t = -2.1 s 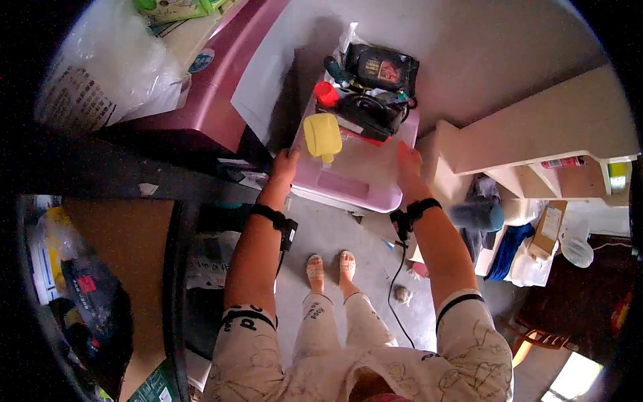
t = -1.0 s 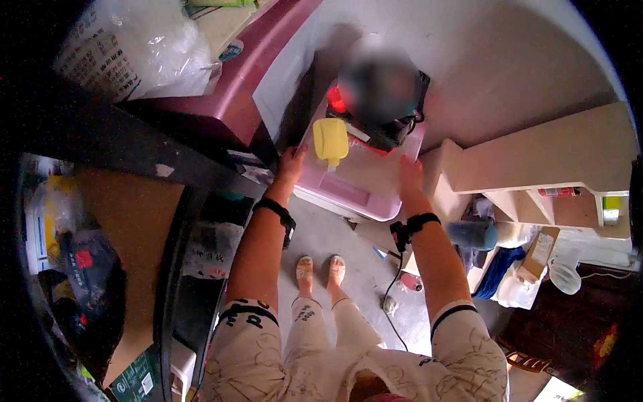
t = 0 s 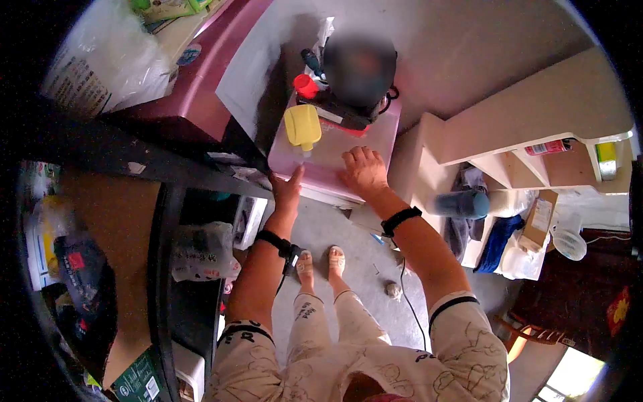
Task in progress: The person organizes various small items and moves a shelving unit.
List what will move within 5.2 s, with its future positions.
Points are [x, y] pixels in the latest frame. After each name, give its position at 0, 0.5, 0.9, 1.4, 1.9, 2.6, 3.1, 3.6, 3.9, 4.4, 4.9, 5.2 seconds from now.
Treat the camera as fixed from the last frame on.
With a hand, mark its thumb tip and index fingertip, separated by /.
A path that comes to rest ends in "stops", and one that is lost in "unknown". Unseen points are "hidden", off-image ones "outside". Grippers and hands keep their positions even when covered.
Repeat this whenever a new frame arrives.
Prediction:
pink-lidded plastic storage box: [335, 147] [337, 150] [336, 151] [349, 152] [356, 159] [349, 149] [342, 143] [334, 144] [335, 144] [331, 144] [335, 137] [340, 132]
left hand: [302, 164]/[283, 160] [297, 172]/[265, 163] [286, 172]/[248, 165] [284, 150]/[271, 132] [281, 161]/[271, 148] [286, 151]/[275, 130] [297, 138]/[285, 122] [294, 166]/[277, 163] [300, 167]/[280, 159] [298, 172]/[280, 171] [318, 163]/[299, 153] [368, 158]/[354, 145]
right hand: [343, 171]/[347, 153] [336, 183]/[332, 175] [332, 184]/[328, 174] [326, 192]/[320, 185] [314, 201]/[310, 196] [324, 188]/[320, 180] [341, 180]/[339, 166] [379, 193]/[398, 177] [372, 199]/[391, 177] [376, 205]/[400, 187] [404, 166]/[399, 168] [435, 167]/[435, 163]

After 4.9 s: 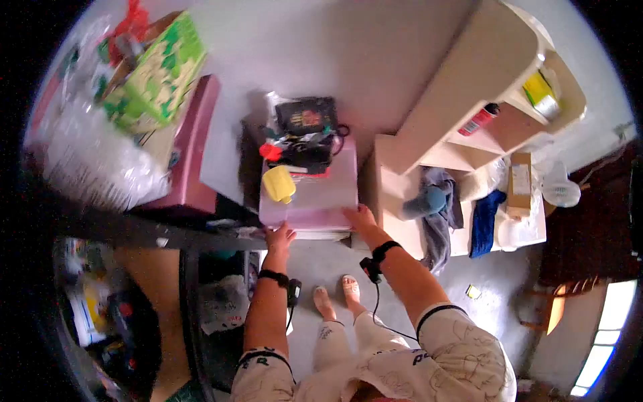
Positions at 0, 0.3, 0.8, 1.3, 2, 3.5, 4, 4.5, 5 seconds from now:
dark blue cloth: [485, 223] [485, 223] [485, 223] [485, 223] [485, 223] [485, 223] [485, 223] [485, 223] [498, 224]
left hand: [287, 220]/[274, 216] [322, 206]/[310, 199] [331, 200]/[317, 197] [293, 216]/[278, 214] [250, 355]/[248, 347] outside outside outside outside
right hand: [344, 205]/[345, 206] [377, 193]/[380, 189] [391, 187]/[396, 185] [350, 201]/[360, 188] [321, 276]/[312, 250] unknown

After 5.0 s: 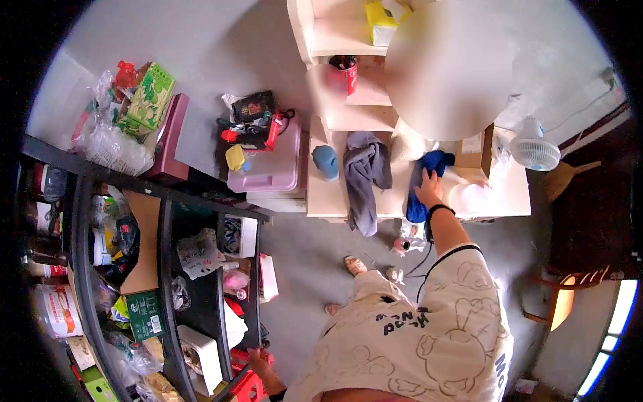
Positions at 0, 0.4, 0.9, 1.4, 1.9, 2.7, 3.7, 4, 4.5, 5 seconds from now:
gray towel: [365, 176] [361, 182] [350, 209] [296, 300] [263, 295] [224, 264] [243, 227] [311, 186] [323, 194] [267, 230]
blue-gray water bottle: [325, 162] [325, 162] [325, 162] [325, 162] [315, 171] [291, 107] [305, 95] stops
left hand: [247, 352]/[254, 349] [243, 335]/[249, 332] [241, 341]/[248, 339] [263, 312]/[250, 298] [215, 302]/[210, 294] [170, 244]/[168, 237] [180, 204]/[183, 199] [209, 204]/[210, 195] [215, 209]/[217, 205] [217, 226]/[220, 217]
right hand: [417, 183]/[425, 166] [345, 180]/[348, 151] [329, 231]/[326, 212] [264, 297]/[250, 277] [271, 188]/[259, 162] [239, 104]/[242, 89] [187, 205]/[191, 186] [284, 151]/[291, 132] [293, 190]/[295, 174] [239, 221]/[240, 212]

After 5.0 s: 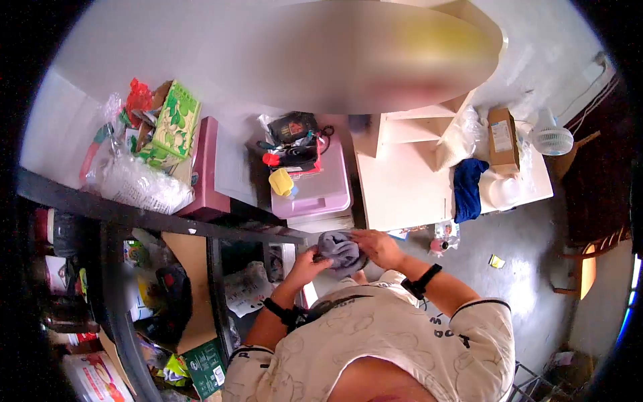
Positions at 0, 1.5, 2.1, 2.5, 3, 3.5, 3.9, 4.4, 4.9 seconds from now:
gray towel: [340, 253] [399, 190] [403, 175] stops
thin metal pick: [443, 205] [443, 205] [487, 185] [458, 205] [410, 248] [462, 238] [476, 251] [507, 235] hidden
left hand: [331, 258]/[328, 248] [392, 245]/[390, 239] [405, 244]/[404, 239] [399, 247]/[397, 240] [405, 248]/[401, 243] [422, 237]/[419, 242] [474, 251]/[473, 241] [457, 204]/[456, 204] [409, 195]/[412, 209]
right hand: [359, 248]/[354, 238] [433, 205]/[440, 184] [484, 185]/[486, 183] [457, 206]/[456, 206] [418, 249]/[417, 248] [472, 233]/[465, 238] [487, 249]/[484, 248] [519, 241]/[515, 241] [593, 339]/[591, 328]

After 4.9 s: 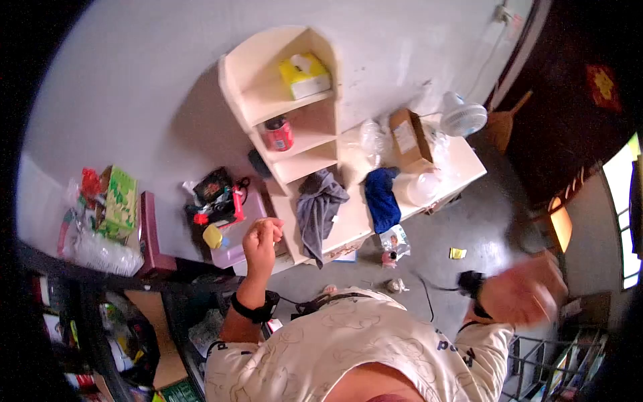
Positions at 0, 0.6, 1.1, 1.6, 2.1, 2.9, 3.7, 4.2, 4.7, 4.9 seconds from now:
left hand: [268, 218]/[278, 230] [245, 236]/[257, 244] [248, 236]/[260, 243] [257, 231]/[268, 237] [269, 219]/[279, 226] [357, 194]/[359, 206] [360, 190]/[363, 202] [355, 191]/[356, 205] unknown
right hand: [531, 300]/[520, 289] outside outside outside outside outside outside outside outside outside

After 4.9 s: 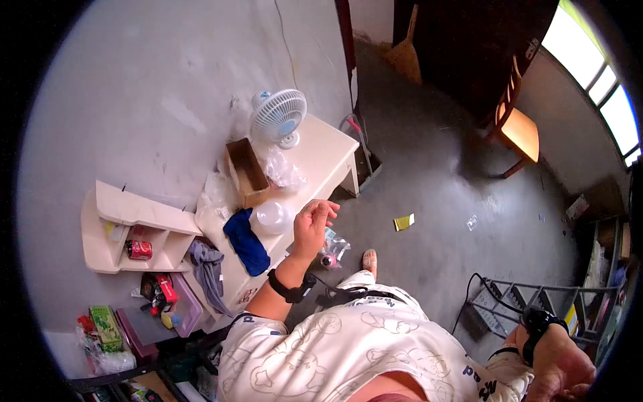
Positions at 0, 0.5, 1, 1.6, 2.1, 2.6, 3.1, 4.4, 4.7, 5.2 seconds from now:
left hand: [324, 200]/[333, 212] [308, 214]/[319, 220] [285, 234]/[297, 239] [282, 240]/[295, 244] [276, 253]/[290, 253] [277, 252]/[290, 255] [281, 248]/[291, 249] [286, 244]/[295, 245] [287, 244]/[296, 245] [300, 224]/[311, 226]

